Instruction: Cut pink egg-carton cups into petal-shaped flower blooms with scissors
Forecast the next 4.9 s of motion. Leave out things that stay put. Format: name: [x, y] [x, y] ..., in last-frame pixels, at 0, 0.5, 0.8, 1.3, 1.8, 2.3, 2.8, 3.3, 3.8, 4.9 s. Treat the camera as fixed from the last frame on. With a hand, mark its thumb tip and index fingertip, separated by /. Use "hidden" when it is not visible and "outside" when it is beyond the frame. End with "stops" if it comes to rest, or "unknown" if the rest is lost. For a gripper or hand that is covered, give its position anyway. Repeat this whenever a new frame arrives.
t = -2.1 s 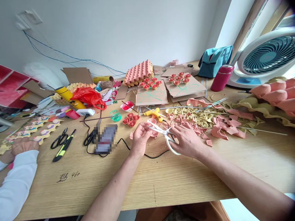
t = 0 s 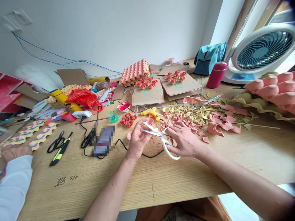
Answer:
white-handled scissors: [161, 135] [161, 136] [161, 136] [162, 132] [168, 126] [171, 123] [170, 124] [167, 127] [165, 132] [163, 138]
pink egg-carton cup: [147, 126] [147, 126] [147, 126] [146, 127] [155, 129] [159, 136] [158, 134] [152, 129] [148, 123] [149, 128]
left hand: [155, 133]/[148, 120] [154, 133]/[146, 117] [153, 134]/[144, 115] [151, 132]/[144, 115] [163, 142]/[155, 121] [165, 143]/[161, 124] [162, 139]/[158, 124] [154, 135]/[151, 121] [150, 131]/[146, 119] [153, 134]/[149, 125]
right hand: [164, 144]/[168, 140] [163, 145]/[168, 141] [163, 145]/[169, 141] [164, 139]/[170, 141] [162, 138]/[166, 136] [163, 138]/[165, 129] [160, 140]/[164, 133] [162, 139]/[165, 138] [163, 136]/[165, 144] [162, 147]/[164, 147]

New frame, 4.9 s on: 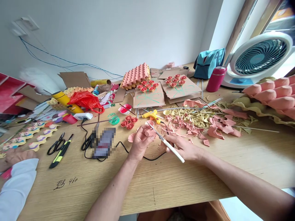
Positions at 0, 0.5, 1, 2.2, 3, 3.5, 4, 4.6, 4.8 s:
white-handled scissors: [164, 141] [165, 141] [165, 141] [165, 141] [173, 124] [177, 123] [177, 122] [171, 129] [170, 130]
pink egg-carton cup: [150, 131] [150, 131] [150, 131] [147, 130] [159, 135] [163, 134] [133, 130] [140, 144] [139, 146]
left hand: [155, 136]/[151, 128] [157, 138]/[152, 129] [156, 138]/[152, 129] [150, 134]/[146, 125] [162, 140]/[157, 130] [161, 138]/[162, 139] [129, 135]/[130, 136] [138, 150]/[138, 152] [136, 151]/[136, 152]
right hand: [163, 150]/[165, 150] [163, 149]/[166, 150] [163, 149]/[167, 149] [163, 148]/[169, 149] [164, 139]/[167, 133] [167, 135]/[169, 130] [167, 134]/[170, 131] [162, 141]/[167, 138] [162, 143]/[167, 140]

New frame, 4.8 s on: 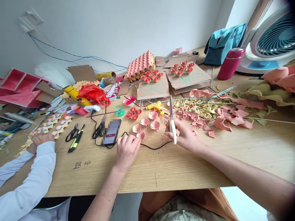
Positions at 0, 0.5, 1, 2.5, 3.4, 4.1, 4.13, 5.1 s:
white-handled scissors: [172, 121] [174, 120] [174, 117] [174, 118] [173, 118] [173, 116] [173, 117] [168, 126]
pink egg-carton cup: [155, 125] [155, 125] [155, 125] [155, 125] [155, 124] [160, 120] [160, 120] [155, 124]
left hand: [140, 140]/[140, 141] [133, 141]/[134, 139] [141, 130]/[143, 130] [143, 125]/[141, 127] [151, 127]/[152, 127] [158, 121]/[157, 123] stops
right hand: [164, 133]/[169, 131] [165, 132]/[170, 129] [170, 127]/[173, 128] [176, 124]/[180, 124] [176, 124]/[177, 124] [176, 123]/[178, 123] [176, 123]/[178, 123] [171, 134]/[175, 129]

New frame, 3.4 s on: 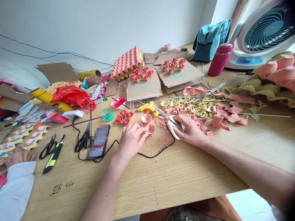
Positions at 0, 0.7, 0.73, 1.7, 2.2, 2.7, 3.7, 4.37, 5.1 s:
white-handled scissors: [169, 120] [170, 119] [170, 119] [165, 130] [165, 131] [164, 132] [166, 135] [165, 134] [167, 127]
pink egg-carton cup: [150, 129] [155, 124] [155, 124] [150, 130] [149, 130] [150, 131] [147, 133] [148, 132] [159, 137]
left hand: [145, 133]/[146, 132] [153, 126]/[152, 128] [153, 126]/[152, 127] [153, 128]/[150, 128] [156, 131]/[153, 130] [157, 133]/[157, 133] [159, 136]/[156, 135] [158, 134]/[157, 133] [163, 142]/[161, 134]
right hand: [173, 127]/[175, 127] [174, 127]/[175, 126] [174, 127]/[175, 126] [169, 138]/[172, 133] [167, 139]/[171, 133] [167, 142]/[170, 134] [168, 145]/[173, 139] [168, 142]/[175, 140] [165, 143]/[167, 137]

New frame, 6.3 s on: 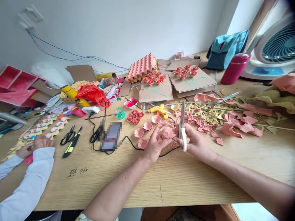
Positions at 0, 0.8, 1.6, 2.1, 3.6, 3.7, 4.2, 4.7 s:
white-handled scissors: [183, 128] [173, 133] [173, 137] [174, 137] [183, 124] [183, 124] [183, 123] [178, 134]
pink egg-carton cup: [168, 133] [156, 125] [159, 127] [159, 128] [167, 132] [168, 132] [169, 139] [158, 128]
left hand: [173, 139]/[168, 123] [159, 128]/[154, 119] [165, 132]/[160, 124] [165, 133]/[159, 124] [172, 136]/[166, 126] [173, 138]/[168, 128] [169, 136]/[165, 129] [163, 131]/[160, 125]
right hand: [173, 140]/[178, 135] [174, 140]/[181, 142] [170, 144]/[175, 140] [172, 144]/[178, 142] [173, 139]/[176, 134] [173, 139]/[177, 133] [174, 137]/[178, 132] [174, 140]/[181, 144]

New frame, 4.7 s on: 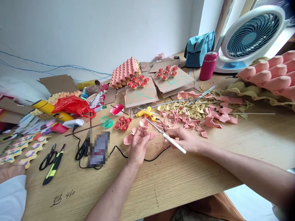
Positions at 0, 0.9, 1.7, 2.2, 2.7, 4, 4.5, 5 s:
white-handled scissors: [165, 136] [161, 135] [160, 136] [160, 136] [161, 137] [162, 137] [168, 124] [163, 132]
pink egg-carton cup: [145, 133] [140, 133] [143, 134] [144, 135] [145, 135] [142, 134] [154, 142] [156, 140]
left hand: [150, 135]/[147, 129] [145, 132]/[141, 129] [151, 134]/[145, 131] [155, 136]/[147, 130] [153, 138]/[147, 130] [151, 136]/[145, 126] [158, 142]/[151, 127] [163, 146]/[158, 129]
right hand: [162, 142]/[170, 145] [163, 142]/[168, 140] [163, 143]/[168, 139] [162, 144]/[167, 139] [163, 146]/[169, 142] [164, 144]/[169, 144] [164, 137]/[166, 134] [162, 146]/[163, 141]

